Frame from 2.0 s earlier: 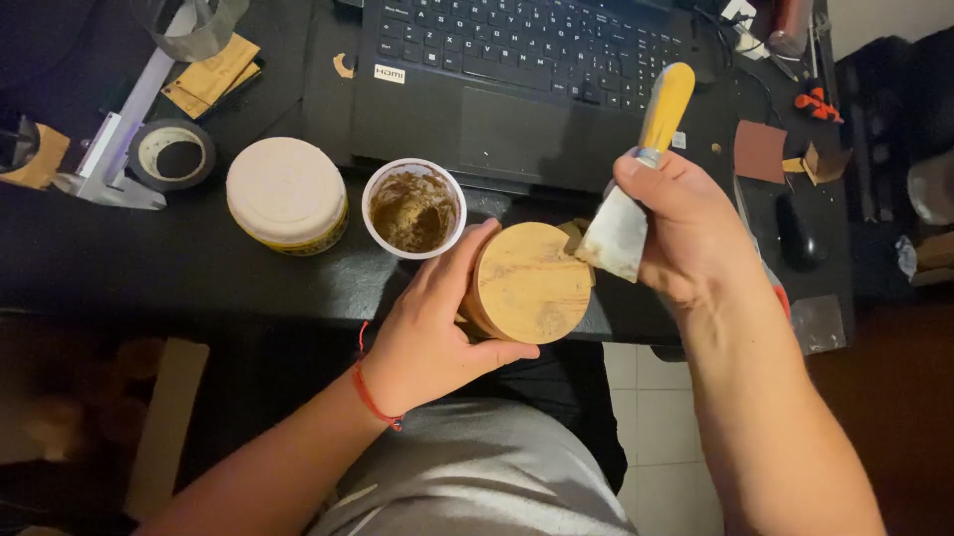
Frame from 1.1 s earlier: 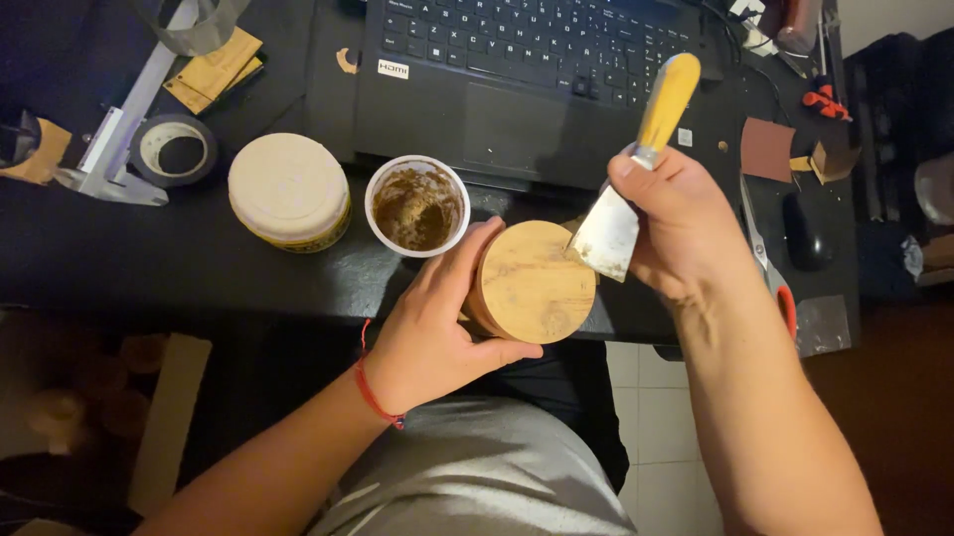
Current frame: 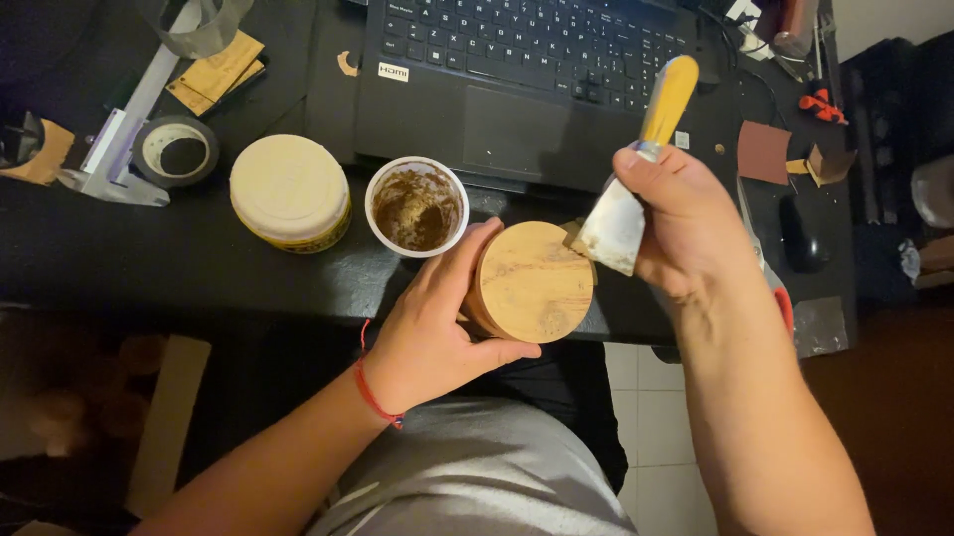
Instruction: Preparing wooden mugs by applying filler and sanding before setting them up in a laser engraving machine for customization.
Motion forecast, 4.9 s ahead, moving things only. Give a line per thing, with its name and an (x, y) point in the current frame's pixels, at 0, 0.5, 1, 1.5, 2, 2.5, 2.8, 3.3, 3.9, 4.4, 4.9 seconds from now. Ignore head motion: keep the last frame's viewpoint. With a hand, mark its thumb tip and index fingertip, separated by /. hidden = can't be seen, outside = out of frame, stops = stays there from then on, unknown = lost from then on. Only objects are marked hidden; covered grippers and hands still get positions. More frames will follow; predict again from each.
putty knife with yellow handle: (647, 152) (630, 168) (674, 189) (639, 155) (646, 157) (661, 154) (815, 325) (581, 442) (594, 459) (685, 305) (733, 316)
right hand: (616, 155)/(638, 179) (605, 169)/(609, 193) (645, 194)/(649, 213) (608, 160)/(620, 178) (615, 160)/(625, 178) (634, 154)/(649, 187) (766, 300)/(791, 299) (552, 418)/(548, 428) (555, 449)/(552, 434) (648, 301)/(647, 304) (693, 309)/(700, 317)

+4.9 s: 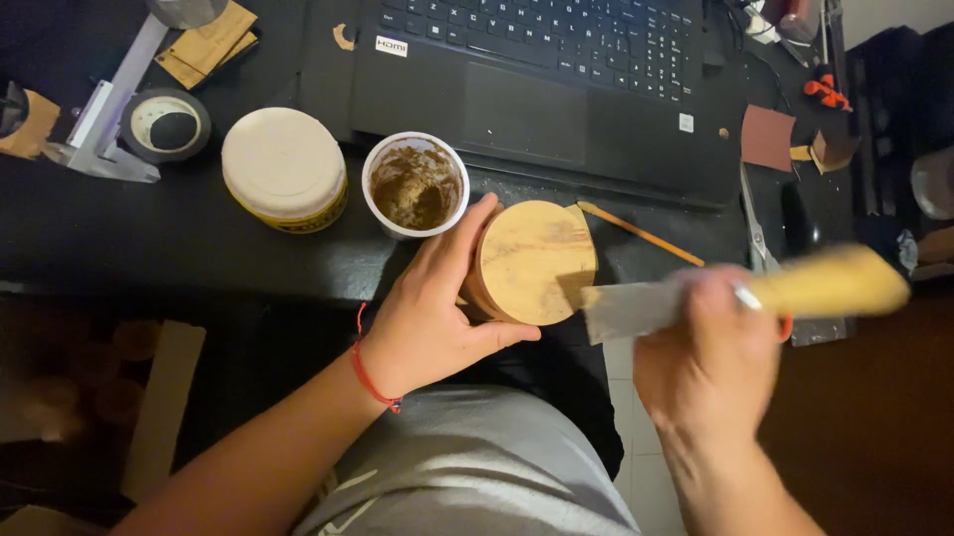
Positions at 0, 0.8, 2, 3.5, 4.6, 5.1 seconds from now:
putty knife with yellow handle: (741, 296) (600, 441) (718, 465) (669, 259) (775, 483) (795, 398)
wooden mug: (532, 266) (529, 269) (534, 279) (529, 266) (548, 289) (548, 289)
left hand: (534, 339)/(491, 201) (536, 335)/(489, 205) (542, 356)/(546, 300) (536, 344)/(496, 199) (421, 307)/(363, 238) (464, 338)/(446, 292)
right hand: (700, 289)/(706, 298) (562, 398)/(585, 409) (689, 443)/(672, 415) (626, 243)/(611, 266) (732, 444)/(724, 422) (758, 387)/(745, 362)

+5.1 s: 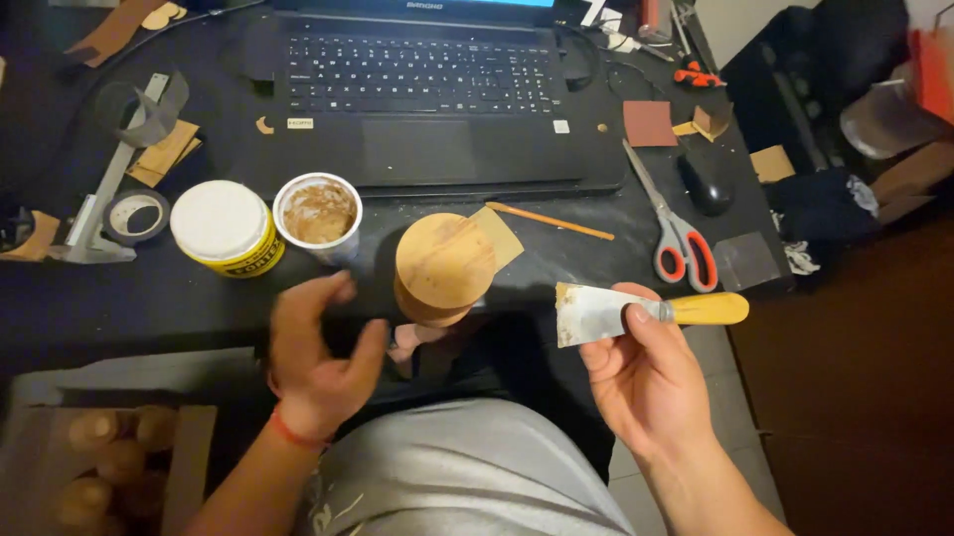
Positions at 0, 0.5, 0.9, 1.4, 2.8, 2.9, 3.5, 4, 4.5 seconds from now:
putty knife with yellow handle: (663, 311) (669, 376) (592, 400) (509, 383) (590, 246) (576, 246) (576, 255) (587, 283) (574, 242)
wooden mug: (443, 270) (455, 269) (460, 261) stops
left hand: (372, 319)/(344, 282) (479, 322)/(429, 227) (464, 318)/(435, 215) (470, 316)/(450, 210) stops
right hand: (632, 310)/(619, 293) (616, 369)/(618, 339) (560, 353)/(543, 351) (493, 355)/(477, 337) (547, 265)/(534, 267) (537, 263)/(527, 260) (529, 255)/(526, 258) (544, 280)/(539, 282) (519, 245)/(526, 238)

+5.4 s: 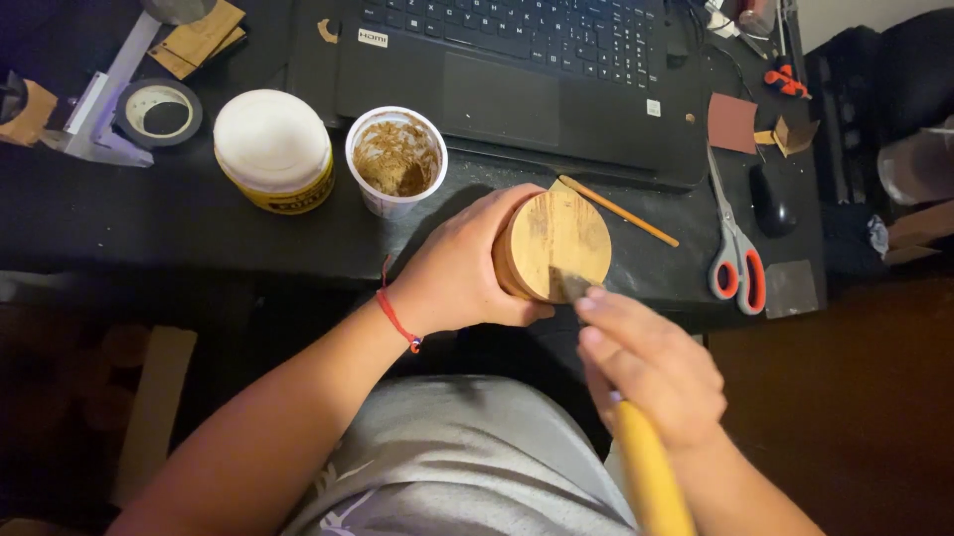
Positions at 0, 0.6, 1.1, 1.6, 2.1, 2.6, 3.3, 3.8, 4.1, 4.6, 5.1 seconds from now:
putty knife with yellow handle: (620, 399) (565, 447) (643, 486) (481, 460) (419, 487) (453, 497) (474, 481) (546, 423) (576, 429) stops
left hand: (546, 310)/(546, 196) (548, 312)/(546, 195) (549, 430)/(547, 345) (447, 442)/(406, 450) (355, 467)/(383, 465) (410, 478)/(418, 520) (424, 466)/(436, 482) (533, 338)/(516, 341) (506, 263)/(519, 288) (503, 302)/(520, 295) (529, 269)/(541, 287)
right hand: (586, 347)/(587, 338) (548, 420)/(538, 399) (629, 471)/(613, 475) (517, 445)/(488, 444) (434, 494)/(416, 465) (453, 508)/(432, 490) (473, 493)/(446, 470) (544, 445)/(524, 430) (576, 447)/(551, 432) (576, 442)/(548, 427) (573, 437)/(548, 417)

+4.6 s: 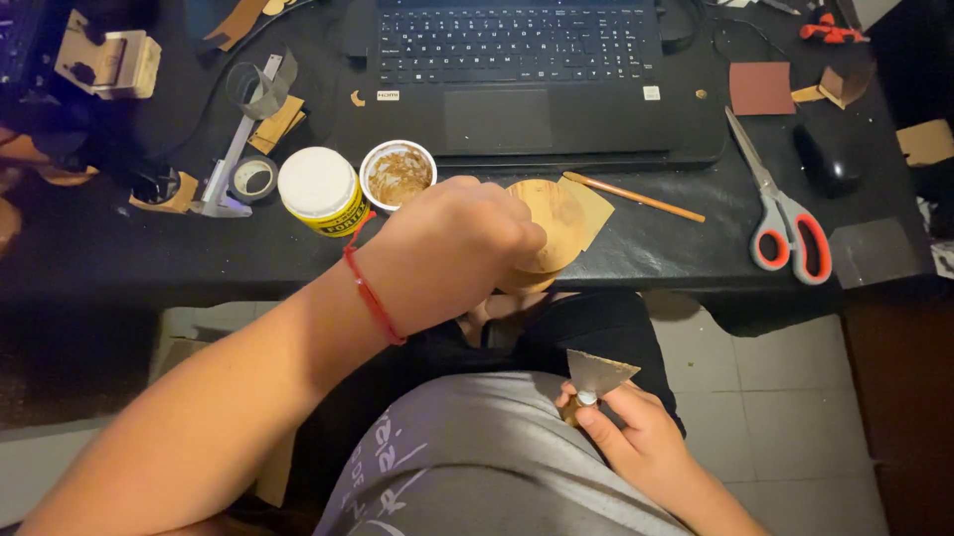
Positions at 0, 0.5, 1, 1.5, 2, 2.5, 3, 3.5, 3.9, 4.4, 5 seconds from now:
left hand: (489, 279)/(497, 269) (500, 246)/(508, 259) (495, 253)/(495, 267) (470, 241)/(484, 249) (509, 256)/(502, 272) (533, 292)/(523, 260) (504, 268)/(518, 261) (497, 271)/(510, 245) (498, 272)/(518, 253) (517, 283)/(524, 256) (526, 268)/(530, 262)
right hand: (584, 411)/(565, 402) (582, 407)/(564, 392) (584, 405)/(563, 394) (582, 404)/(564, 387) (583, 404)/(566, 390) (581, 394)/(562, 382) (582, 400)/(561, 390) (581, 399)/(563, 384) (582, 399)/(563, 381) (582, 398)/(562, 388) (582, 400)/(563, 390)

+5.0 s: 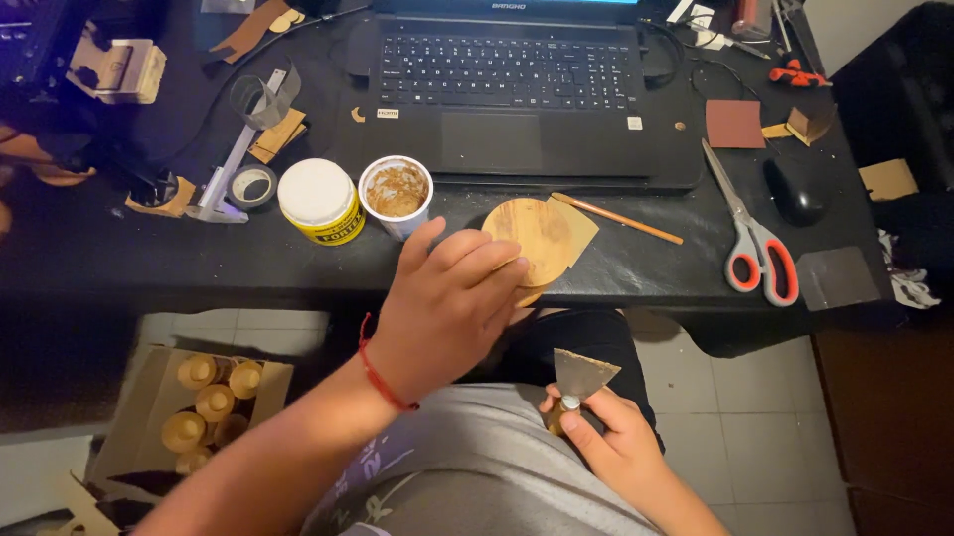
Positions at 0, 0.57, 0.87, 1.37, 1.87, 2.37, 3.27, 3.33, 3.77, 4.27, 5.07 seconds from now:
putty knife with yellow handle: (569, 400) (692, 269) (669, 251) stops
left hand: (516, 283)/(520, 277) (515, 298)/(524, 270) (513, 281)/(519, 260) (513, 279)/(502, 268) (515, 279)/(511, 260) (486, 277)/(494, 240) (525, 306)/(517, 194) (523, 305)/(517, 193) (523, 306)/(515, 201) stops
right hand: (566, 412)/(548, 403) (686, 283)/(679, 262) (674, 261)/(656, 247) (544, 307)/(534, 270) (551, 305)/(538, 273) (551, 303)/(542, 274) (561, 305)/(545, 274) (561, 301)/(546, 272) (563, 291)/(535, 270) (557, 283)/(522, 267) (556, 296)/(534, 270)

